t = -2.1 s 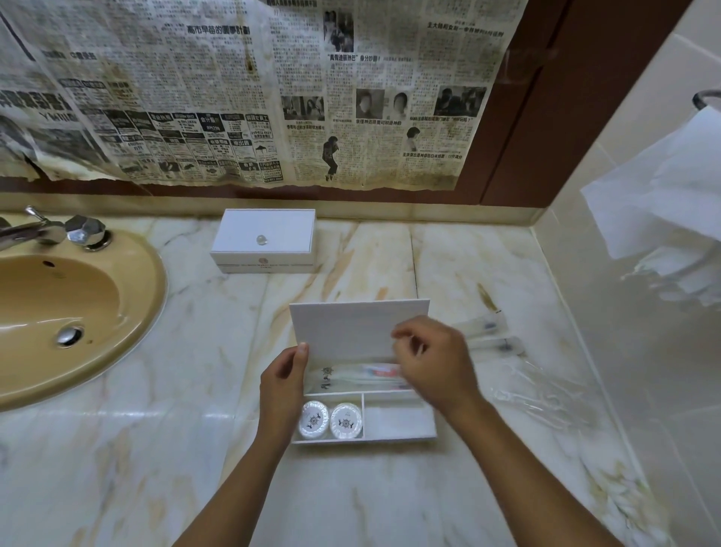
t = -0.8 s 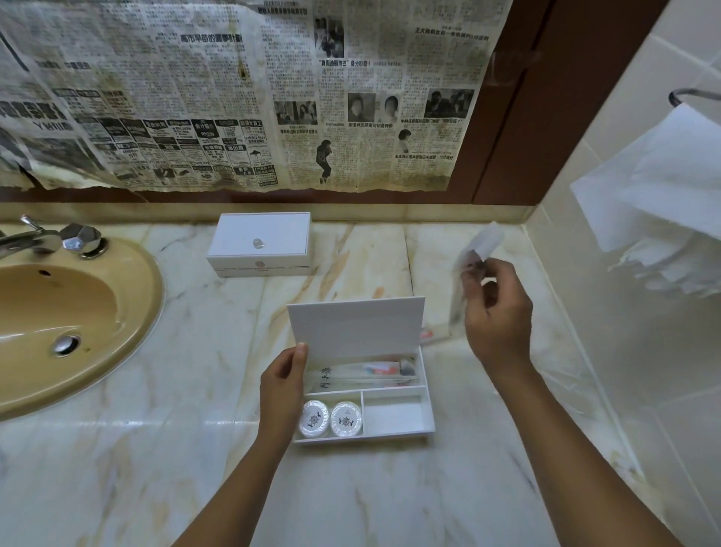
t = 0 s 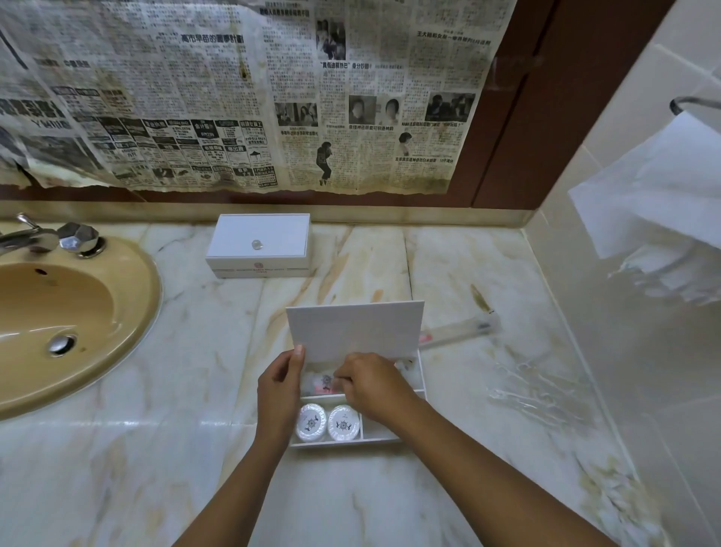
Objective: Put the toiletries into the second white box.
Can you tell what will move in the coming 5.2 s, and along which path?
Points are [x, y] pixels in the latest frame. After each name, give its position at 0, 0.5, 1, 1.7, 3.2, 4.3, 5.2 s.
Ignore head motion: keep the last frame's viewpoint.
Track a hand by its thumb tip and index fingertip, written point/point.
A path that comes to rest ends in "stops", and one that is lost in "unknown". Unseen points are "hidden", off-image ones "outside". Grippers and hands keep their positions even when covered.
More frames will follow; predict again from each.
wrapped toothbrush kit: [336, 380] [350, 376] [350, 376] [350, 376] hidden hidden hidden
wrapped toothbrush kit: [460, 330] [460, 330] [464, 329] [372, 278] [378, 372] [362, 375] [362, 375]
right hand: [336, 375]/[339, 387] [337, 358]/[333, 361] [445, 344]/[432, 328] [386, 291]/[383, 283] [302, 395]/[309, 373] [438, 377]/[457, 357] [469, 341]/[459, 344]

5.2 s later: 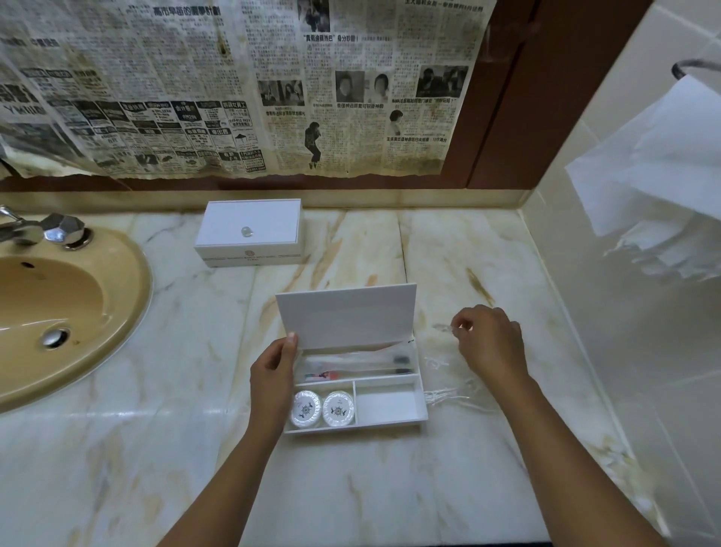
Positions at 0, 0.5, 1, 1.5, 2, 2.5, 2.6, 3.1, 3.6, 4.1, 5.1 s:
wrapped floss pick: [446, 328] [417, 369] [384, 414] [384, 414] [384, 414] [384, 414] hidden hidden hidden hidden hidden
wrapped floss pick: hidden hidden hidden [473, 349] [476, 350] [409, 352] hidden hidden hidden hidden hidden
wrapped floss pick: hidden hidden hidden hidden hidden hidden hidden hidden [452, 344] [447, 325] hidden
right hand: [464, 324]/[454, 327] [389, 396]/[378, 388] [421, 345]/[407, 349] [496, 351]/[476, 339] [480, 354]/[479, 347] [413, 343]/[403, 344] [388, 370]/[377, 375] [371, 384]/[359, 382] [467, 350]/[456, 337] [453, 319]/[446, 321] [396, 345]/[383, 345]

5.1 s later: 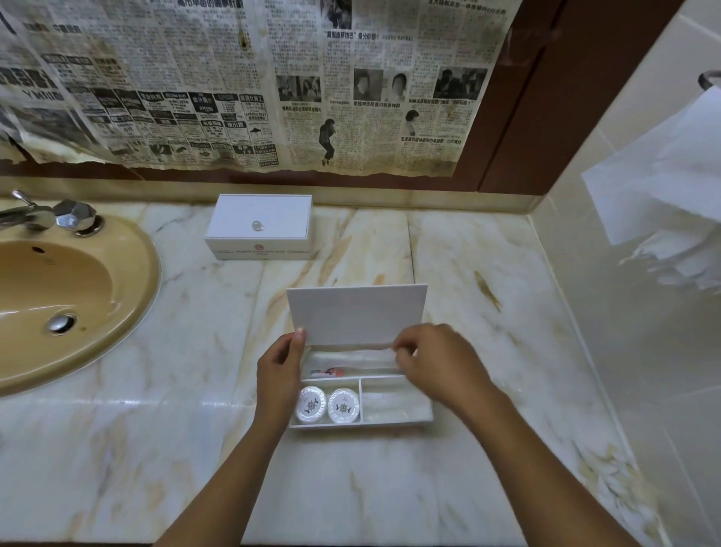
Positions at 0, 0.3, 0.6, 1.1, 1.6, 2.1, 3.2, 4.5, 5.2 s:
wrapped floss pick: hidden hidden [460, 357] [438, 324] hidden hidden hidden hidden hidden
right hand: [405, 345]/[391, 345] [476, 364]/[459, 345] [470, 355]/[459, 352] [433, 323]/[432, 327] [393, 400]/[377, 398] [383, 401]/[389, 415] [456, 365]/[446, 353] [392, 397]/[382, 390] [379, 380]/[373, 396]

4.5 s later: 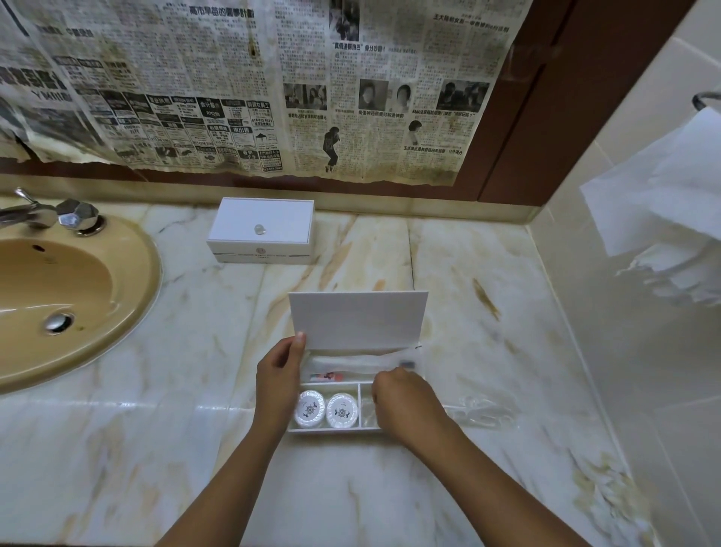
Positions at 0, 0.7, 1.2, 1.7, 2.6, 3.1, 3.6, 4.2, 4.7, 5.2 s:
wrapped floss pick: hidden hidden [444, 411] [442, 405] [444, 366] [371, 407] hidden hidden hidden hidden
right hand: [391, 402]/[380, 396] [378, 386]/[372, 401] [461, 400]/[455, 377] [448, 397]/[452, 384] [439, 343]/[435, 349] [368, 391]/[360, 395] [379, 403]/[384, 410] [372, 394]/[378, 410] [480, 385]/[460, 359] [476, 365]/[462, 360]

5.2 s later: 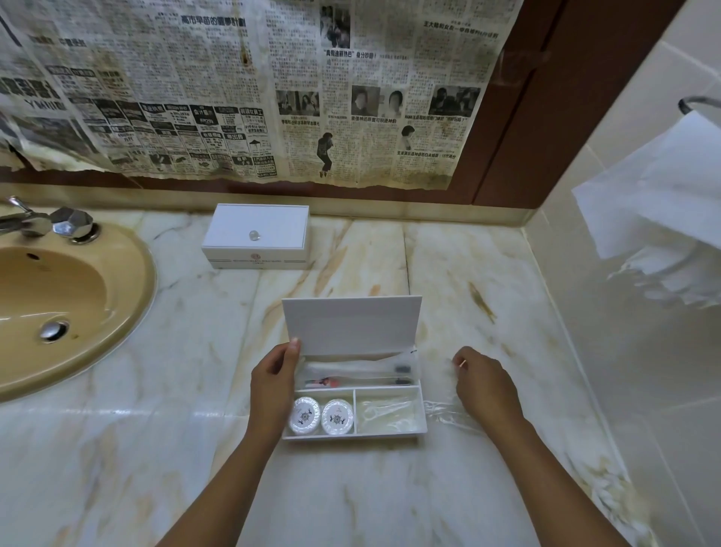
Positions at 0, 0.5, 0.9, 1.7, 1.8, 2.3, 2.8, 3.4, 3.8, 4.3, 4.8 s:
wrapped floss pick: [461, 364] [398, 368] hidden hidden hidden hidden hidden hidden hidden hidden hidden
wrapped floss pick: hidden hidden hidden hidden hidden [462, 398] [479, 369] [397, 393] [369, 416] hidden hidden
wrapped floss pick: hidden hidden hidden hidden hidden hidden hidden hidden [447, 390] [447, 390] [432, 381]
right hand: [472, 370]/[458, 364] [397, 355]/[386, 359] [382, 412]/[381, 421] [450, 360]/[440, 356] [471, 377]/[458, 366] [481, 393]/[469, 391] [490, 384]/[475, 374] [398, 385]/[392, 388] [378, 414]/[382, 416] [381, 391]/[373, 399] [438, 385]/[431, 369]

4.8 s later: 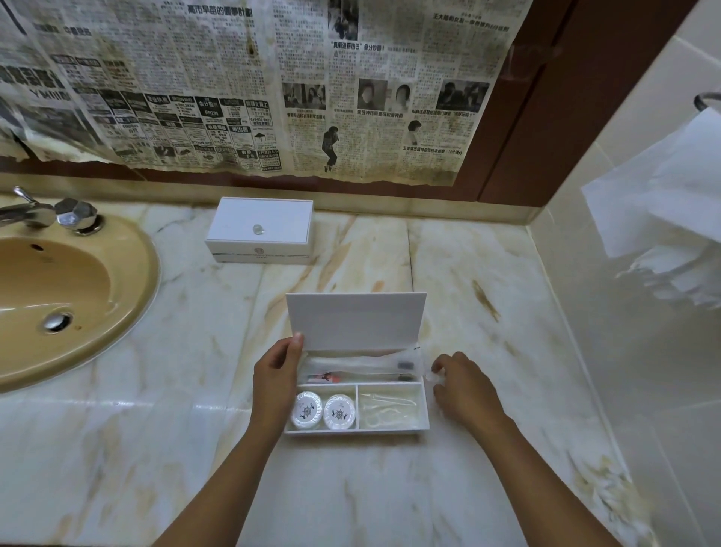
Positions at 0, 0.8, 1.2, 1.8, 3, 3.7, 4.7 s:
wrapped floss pick: [435, 378] [405, 346] [371, 406] hidden hidden hidden hidden
wrapped floss pick: hidden hidden hidden hidden [445, 391] [451, 370] [385, 397]
right hand: [440, 382]/[434, 366] [416, 336]/[408, 345] [395, 407]/[383, 406] [370, 394]/[377, 408] [456, 395]/[464, 390] [466, 385]/[457, 373] [398, 395]/[384, 401]

